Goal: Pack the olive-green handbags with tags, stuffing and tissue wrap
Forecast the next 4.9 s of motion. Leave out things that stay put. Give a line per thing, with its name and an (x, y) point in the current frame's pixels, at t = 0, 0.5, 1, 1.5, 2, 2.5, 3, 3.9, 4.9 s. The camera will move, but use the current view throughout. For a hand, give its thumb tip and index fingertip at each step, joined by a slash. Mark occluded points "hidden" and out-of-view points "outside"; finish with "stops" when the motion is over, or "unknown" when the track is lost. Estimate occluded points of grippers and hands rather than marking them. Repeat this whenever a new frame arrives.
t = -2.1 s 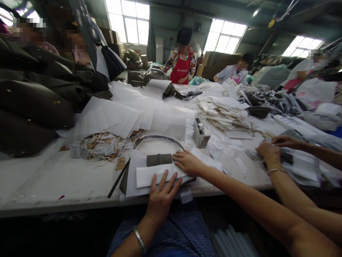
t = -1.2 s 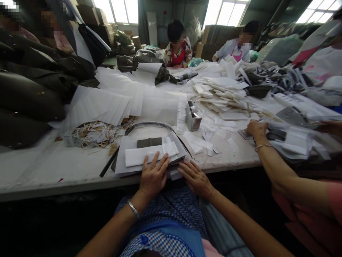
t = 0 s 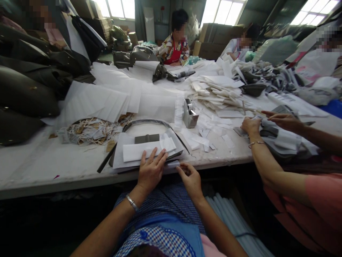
translucent white wrapping strip: (173, 166) (174, 176) (174, 175) (170, 157) (166, 147) (163, 146) (166, 153) (169, 153) (171, 158)
right hand: (178, 167)/(178, 164) (177, 179)/(178, 188) (184, 177)/(180, 166) (177, 154)/(170, 150) (173, 155)/(168, 153) (173, 155)/(170, 156) (176, 164)/(172, 166) (173, 165)/(171, 165) (183, 170)/(175, 168)

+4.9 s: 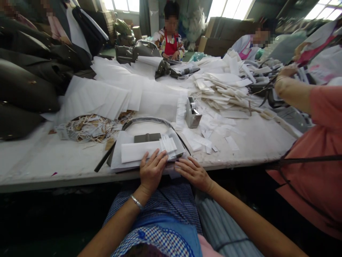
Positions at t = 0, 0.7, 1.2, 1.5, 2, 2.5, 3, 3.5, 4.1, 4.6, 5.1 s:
translucent white wrapping strip: (171, 160) (175, 180) (174, 182) (174, 176) (167, 147) stops
piece of clear tape: hidden hidden hidden hidden hidden hidden hidden hidden (197, 110) (201, 128) (196, 130)
left hand: (165, 161)/(168, 157) (165, 161)/(168, 157) (164, 160)/(168, 157) (164, 160)/(168, 157) (162, 161)/(167, 158) (161, 159)/(167, 154) (158, 158)/(168, 149) stops
right hand: (183, 172)/(174, 169) (180, 178)/(172, 178) (183, 187)/(173, 188) (184, 178)/(173, 179) (170, 145)/(168, 146) (166, 144)/(169, 142) (170, 133)/(170, 131) unknown

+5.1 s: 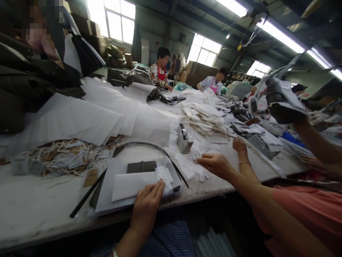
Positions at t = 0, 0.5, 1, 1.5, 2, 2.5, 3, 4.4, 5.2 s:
piece of clear tape: (193, 161) (164, 177) (160, 175) (160, 176) (159, 174) (158, 174) (159, 174) hidden hidden
left hand: (154, 194)/(164, 183) (157, 193)/(164, 183) (159, 191)/(163, 184) (161, 193)/(165, 188) (161, 193)/(165, 188) (161, 192)/(165, 186) (160, 193)/(165, 186) (147, 201)/(158, 190) (114, 206)/(129, 192)
right hand: (198, 163)/(195, 163) (167, 180)/(172, 178) (162, 174)/(164, 170) (160, 176)/(162, 168) (161, 173)/(160, 167) (160, 167)/(158, 163) (158, 159)/(158, 156) (167, 198)/(160, 182) (155, 212)/(155, 205)

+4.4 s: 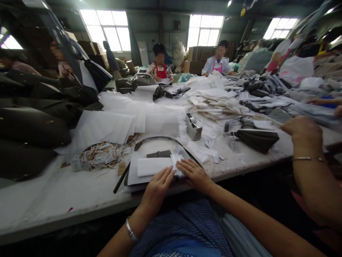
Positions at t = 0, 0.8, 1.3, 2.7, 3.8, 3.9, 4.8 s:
olive-green handbag with white foam padding and pouch: (158, 166) (160, 166) (150, 156) (135, 153) (141, 153) (142, 152) (166, 164)
translucent white wrapping strip: (178, 164) (179, 163) (161, 144) (140, 138) (146, 137) (147, 137) (185, 159)
translucent white wrapping strip: hidden hidden hidden hidden (169, 177) (167, 176) (154, 162)
left hand: (167, 180)/(174, 171) (142, 186)/(151, 174) (141, 181)/(133, 170) (128, 174)/(116, 165) (131, 172)/(121, 162) (131, 172)/(122, 162) (155, 184)/(161, 175)
right hand: (184, 178)/(176, 166) (175, 188)/(174, 184) (159, 174)/(156, 165) unknown

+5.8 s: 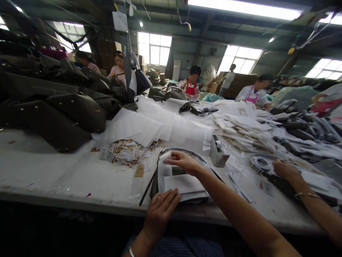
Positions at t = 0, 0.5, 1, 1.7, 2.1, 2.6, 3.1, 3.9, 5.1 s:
translucent white wrapping strip: (166, 164) (177, 191) (179, 188) (169, 160) (167, 155) (171, 182) (173, 186) (171, 187) (166, 180)
left hand: (173, 205)/(181, 197) (174, 205)/(178, 200) (173, 204)/(178, 199) (174, 202)/(180, 195) (174, 203)/(181, 194) (172, 204)/(179, 195) (172, 203)/(174, 194) stops
right hand: (166, 162)/(166, 162) (173, 172)/(172, 166) (168, 163)/(167, 165) (166, 147)/(166, 148) (165, 142)/(166, 143) (174, 180)/(172, 179) (178, 197)/(174, 194) (179, 198)/(175, 197) (169, 172)/(173, 172)

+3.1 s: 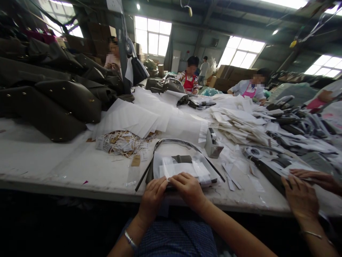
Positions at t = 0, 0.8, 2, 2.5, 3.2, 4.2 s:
translucent white wrapping strip: (168, 173) (166, 175) (161, 169) (166, 168) (166, 171) (167, 174)
right hand: (172, 183)/(169, 181) (173, 184)/(169, 183) (165, 161)/(169, 161) (167, 165)/(170, 162) (168, 164)/(171, 159) (170, 205)/(167, 206)

